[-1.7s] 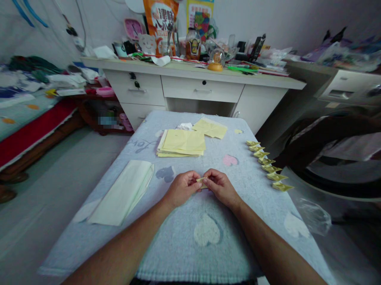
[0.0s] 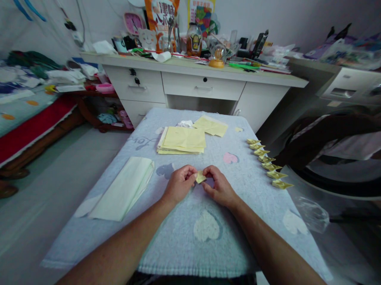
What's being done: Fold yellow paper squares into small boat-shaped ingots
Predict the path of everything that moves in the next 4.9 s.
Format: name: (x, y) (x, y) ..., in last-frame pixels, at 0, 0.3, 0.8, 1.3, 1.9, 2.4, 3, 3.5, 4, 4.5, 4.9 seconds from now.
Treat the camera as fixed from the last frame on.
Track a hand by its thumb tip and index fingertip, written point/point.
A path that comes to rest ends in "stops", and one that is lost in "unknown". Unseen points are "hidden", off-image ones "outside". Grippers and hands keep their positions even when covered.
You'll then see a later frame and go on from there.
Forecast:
left hand: (197, 175)/(197, 175) (197, 181)/(199, 177) (198, 182)/(202, 182) (195, 183)/(198, 186) (196, 182)/(197, 186) (195, 182)/(196, 186) (195, 182)/(195, 184) (195, 181)/(196, 184) (194, 180)/(195, 182) (193, 180)/(194, 182) (195, 180)/(194, 178)
right hand: (205, 185)/(204, 177) (205, 180)/(203, 176) (206, 183)/(202, 181) (202, 185)/(198, 184) (202, 185)/(200, 183) (199, 184)/(199, 185) (200, 182)/(199, 184) (203, 184)/(204, 184) (204, 180)/(204, 183) (204, 178)/(204, 182) (203, 180)/(205, 179)

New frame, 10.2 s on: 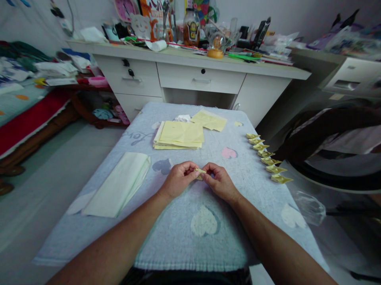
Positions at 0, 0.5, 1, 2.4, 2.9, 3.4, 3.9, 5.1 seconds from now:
left hand: (201, 172)/(200, 173) (200, 171)/(200, 173) (200, 171)/(199, 172) (194, 177)/(197, 180) stops

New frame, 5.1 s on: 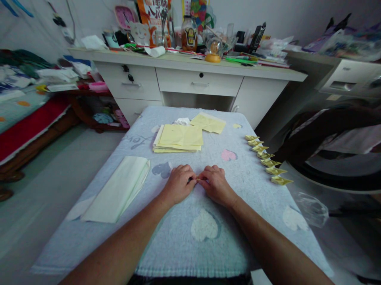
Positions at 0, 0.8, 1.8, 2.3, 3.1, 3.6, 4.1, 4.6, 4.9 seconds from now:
small folded yellow paper: (197, 180) (198, 178) (198, 176) (197, 177) (196, 175) (197, 174) (198, 171) stops
left hand: (197, 181)/(196, 183) (196, 179)/(194, 178) (198, 177)/(198, 178) (199, 179)/(198, 178) (199, 177)/(194, 178) (198, 180)/(195, 177) stops
right hand: (198, 180)/(199, 183) (202, 179)/(203, 177) (199, 180)/(200, 183) (199, 177)/(201, 186) (198, 177)/(200, 182) (200, 175)/(201, 182) (202, 173)/(203, 180) stops

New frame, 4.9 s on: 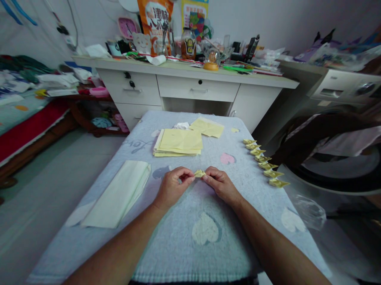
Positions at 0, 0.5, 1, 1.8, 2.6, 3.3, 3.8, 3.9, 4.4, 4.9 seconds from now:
left hand: (193, 178)/(193, 178) (192, 178)/(192, 179) (192, 177)/(190, 178) (195, 177)/(196, 169) (197, 180)/(197, 173) (199, 178)/(198, 178) stops

